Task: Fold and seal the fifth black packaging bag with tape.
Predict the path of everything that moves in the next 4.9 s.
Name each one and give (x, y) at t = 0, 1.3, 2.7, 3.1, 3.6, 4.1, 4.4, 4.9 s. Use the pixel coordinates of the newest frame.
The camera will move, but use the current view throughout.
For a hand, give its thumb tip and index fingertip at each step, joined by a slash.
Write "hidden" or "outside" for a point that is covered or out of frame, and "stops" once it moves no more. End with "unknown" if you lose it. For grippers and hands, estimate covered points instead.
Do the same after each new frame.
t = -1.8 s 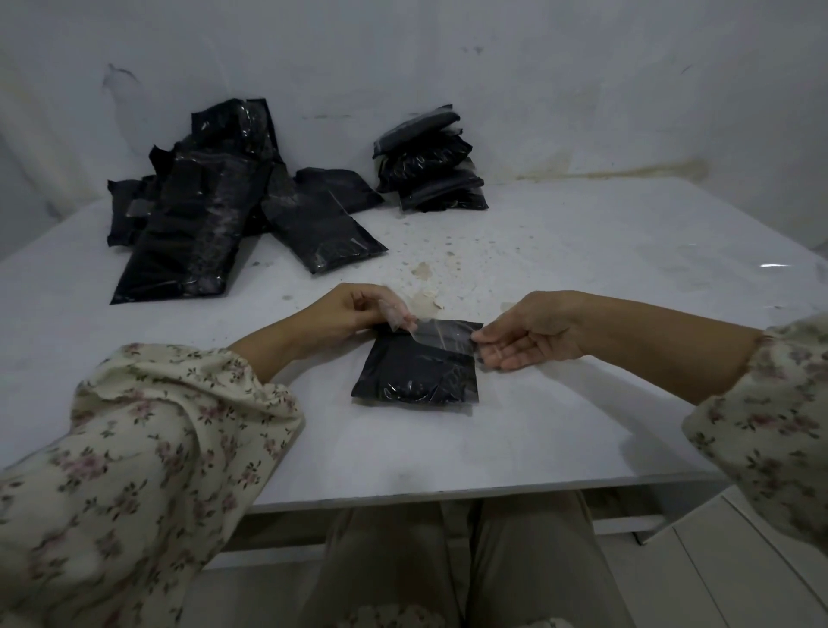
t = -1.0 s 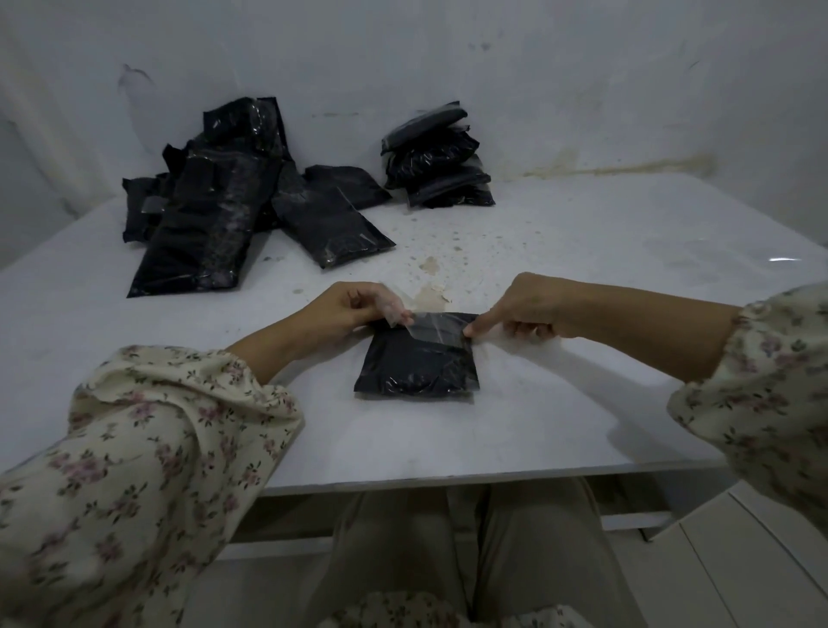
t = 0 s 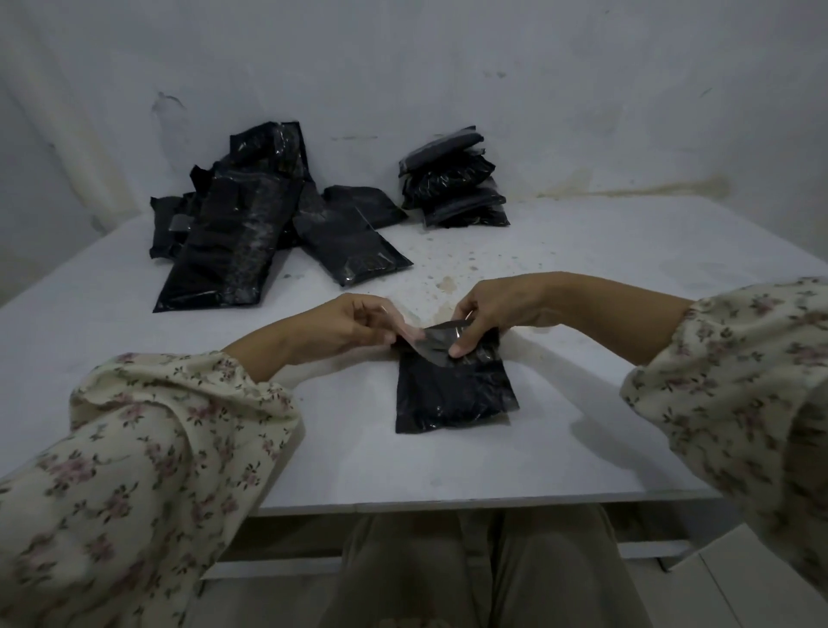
small black packaging bag: (452, 379) (470, 368) (466, 364) (467, 349) (458, 346) (454, 341) (437, 332) (413, 317)
strip of clear tape: (437, 346) (448, 345) (459, 342) (461, 332) (457, 330) (450, 323) (433, 317) (411, 310)
left hand: (393, 348)/(407, 343) (416, 313)/(414, 293) (407, 327)/(391, 303) (400, 312)/(379, 292) (401, 301)/(374, 279) (382, 287)/(361, 265) (449, 306)/(440, 258) (431, 294)/(425, 267)
right hand: (451, 358)/(454, 345) (475, 355)/(474, 335) (463, 330)/(474, 324) (465, 313)/(474, 306) (459, 314)/(468, 305) (450, 304)/(458, 294) (436, 296)/(442, 261) (447, 287)/(449, 278)

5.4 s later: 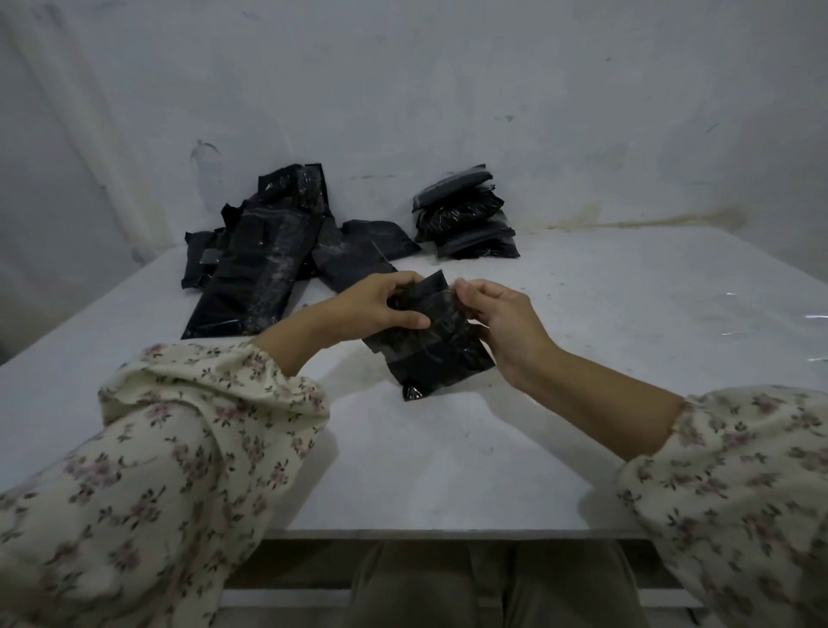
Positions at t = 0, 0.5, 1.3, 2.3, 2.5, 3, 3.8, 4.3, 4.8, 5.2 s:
small black packaging bag: (433, 341) (433, 296) (448, 317) (443, 329) (442, 329) (453, 331) (440, 362) (439, 379) (443, 385) (446, 390)
strip of clear tape: (424, 334) hidden hidden hidden hidden hidden hidden hidden (429, 344) (435, 356)
left hand: (430, 323)/(436, 300) (424, 303)/(424, 275) (430, 342)/(445, 323) (436, 357)/(445, 331) (426, 354)/(448, 331) (417, 361)/(417, 315) (428, 312)/(447, 308) (430, 331)/(441, 299) (426, 350)/(432, 323) (434, 352)/(427, 334)
right hand: (455, 282)/(447, 296) (440, 290)/(431, 278) (443, 343)/(443, 336) (436, 345)/(436, 344) (441, 356)/(443, 331) (447, 338)/(486, 301) (434, 331)/(433, 326) (434, 347)/(429, 343) (444, 345)/(435, 334) (449, 352)/(434, 343)

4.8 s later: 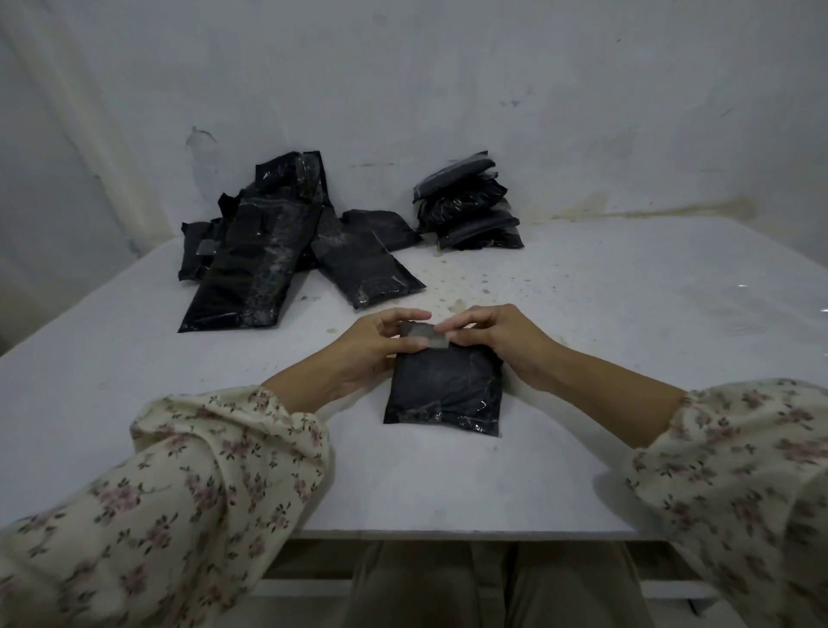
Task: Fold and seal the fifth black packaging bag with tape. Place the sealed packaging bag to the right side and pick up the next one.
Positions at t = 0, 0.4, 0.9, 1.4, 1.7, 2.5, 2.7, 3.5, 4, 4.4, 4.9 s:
small black packaging bag: (445, 381) (448, 386) (442, 379) (446, 376) (446, 381) (425, 336) (451, 307) (542, 234) (535, 229) (544, 228) (544, 228)
left hand: (427, 344)/(434, 316) (436, 346)/(429, 328) (431, 337)/(427, 308) (432, 334)/(425, 304) (427, 336)/(430, 312) (404, 305)/(409, 298) (402, 282)/(422, 290) (462, 275)/(462, 261) (464, 274)/(464, 265) (450, 274)/(452, 261) (385, 287)/(389, 272)
right hand: (446, 339)/(437, 328) (452, 347)/(436, 337) (458, 362)/(439, 322) (430, 327)/(425, 320) (437, 350)/(431, 350) (430, 355)/(416, 305) (452, 285)/(449, 273) (548, 240)/(556, 244) (553, 262)/(544, 219) (501, 250)/(504, 244) (397, 276)/(406, 279)

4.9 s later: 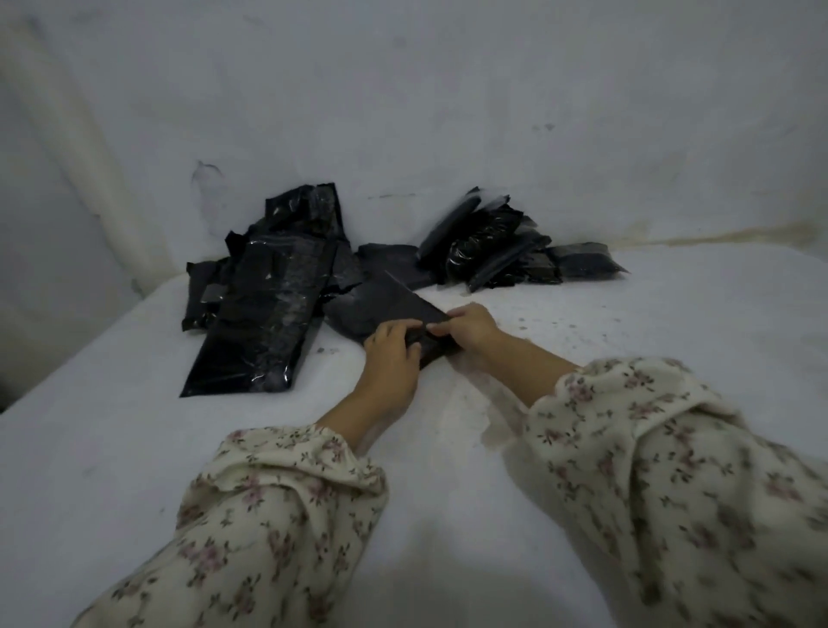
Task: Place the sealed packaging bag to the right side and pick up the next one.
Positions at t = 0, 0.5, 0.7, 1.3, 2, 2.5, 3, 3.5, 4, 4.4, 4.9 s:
long black packaging bag: (387, 316) (450, 403) (477, 404) (481, 416) (484, 449) (476, 450) (473, 440) (485, 448) (497, 464) stops
left hand: (413, 341)/(416, 322) (427, 372)/(392, 337) (458, 399)/(459, 384) (449, 387)/(457, 376) (420, 379)/(433, 386) (439, 398)/(431, 382) (444, 400)/(441, 373) (442, 407)/(438, 389) (443, 430)/(453, 412) (451, 437)/(463, 422) (433, 455)/(455, 440)
right hand: (426, 327)/(435, 328) (464, 416)/(452, 392) (490, 405)/(484, 383) (499, 387)/(483, 388) (527, 381)/(504, 383) (502, 411)/(494, 369) (498, 421)/(489, 397) (534, 431)/(491, 371) (522, 425)/(505, 404) (543, 427)/(538, 428) (554, 440)/(529, 433)

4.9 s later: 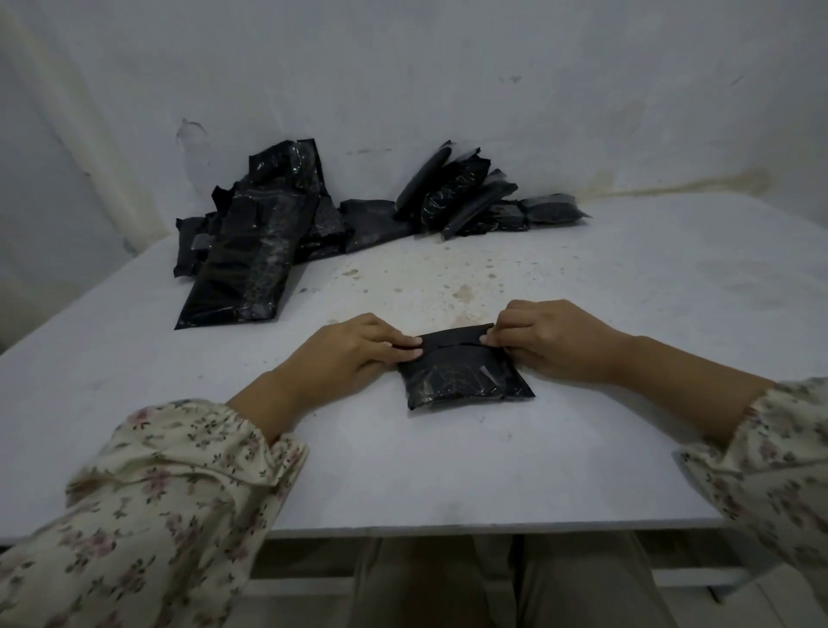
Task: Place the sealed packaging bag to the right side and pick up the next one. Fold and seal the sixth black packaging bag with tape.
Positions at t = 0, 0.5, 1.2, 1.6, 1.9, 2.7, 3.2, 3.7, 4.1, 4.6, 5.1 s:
long black packaging bag: (461, 366) (474, 370) (666, 346) (698, 334) (705, 333) (720, 334) (721, 334) (720, 325) (697, 314) (697, 308) (590, 319)
strip of clear tape: hidden hidden hidden hidden hidden hidden hidden hidden (680, 173) (658, 165) (560, 175)
left hand: (398, 355)/(419, 348) (456, 361)/(468, 331) (664, 329)/(670, 313) (696, 320)/(698, 303) (702, 320)/(703, 304) (715, 322)/(718, 306) (712, 320)/(719, 304) (712, 312)/(723, 297) (684, 300)/(701, 287) (683, 295)/(704, 283) (594, 301)/(598, 297)
right hand: (503, 341)/(485, 341) (516, 359)/(490, 345) (695, 305)/(680, 308) (740, 287)/(775, 280) (771, 282)/(776, 279) (753, 307)/(756, 292) (795, 297)/(800, 300) (749, 221)/(727, 222) (723, 179)/(706, 177) (702, 168)/(683, 170) (609, 170)/(608, 205)

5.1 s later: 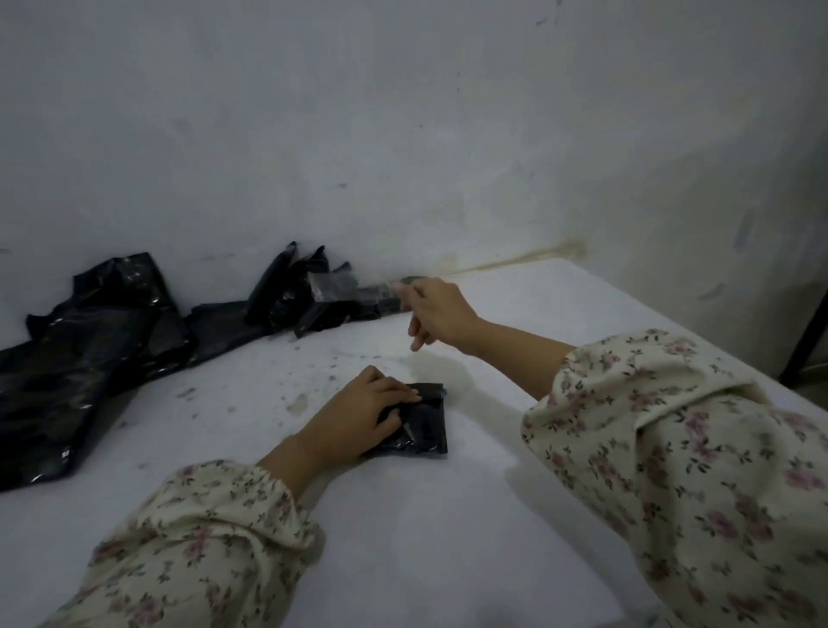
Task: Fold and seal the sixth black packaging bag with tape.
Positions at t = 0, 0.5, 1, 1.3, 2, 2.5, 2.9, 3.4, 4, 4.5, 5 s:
long black packaging bag: (408, 422) (361, 441) (365, 442) (365, 443) (366, 445) (365, 449) (348, 470) (340, 484) (343, 484) stops
strip of clear tape: (354, 290) (353, 374) (352, 396) (357, 388) (353, 389) (357, 395) (346, 412) (358, 444) (365, 449) stops
left hand: (402, 407)/(420, 394) (348, 373)/(364, 401) (315, 377)/(349, 389) (314, 370)/(347, 379) (322, 373)/(356, 373) (327, 376)/(357, 376) (322, 400)/(346, 391) (336, 425)/(351, 410) (347, 432)/(359, 402) (338, 439)/(364, 414) (336, 438)/(360, 411)
right hand: (397, 283)/(407, 310) (369, 360)/(380, 392) (373, 401)/(382, 402) (373, 380)/(376, 402) (374, 388)/(365, 397) (364, 383)/(375, 402) (359, 411)/(362, 420) (373, 439)/(373, 443) (384, 446)/(385, 456) (384, 450)/(387, 461) (382, 457)/(388, 468)

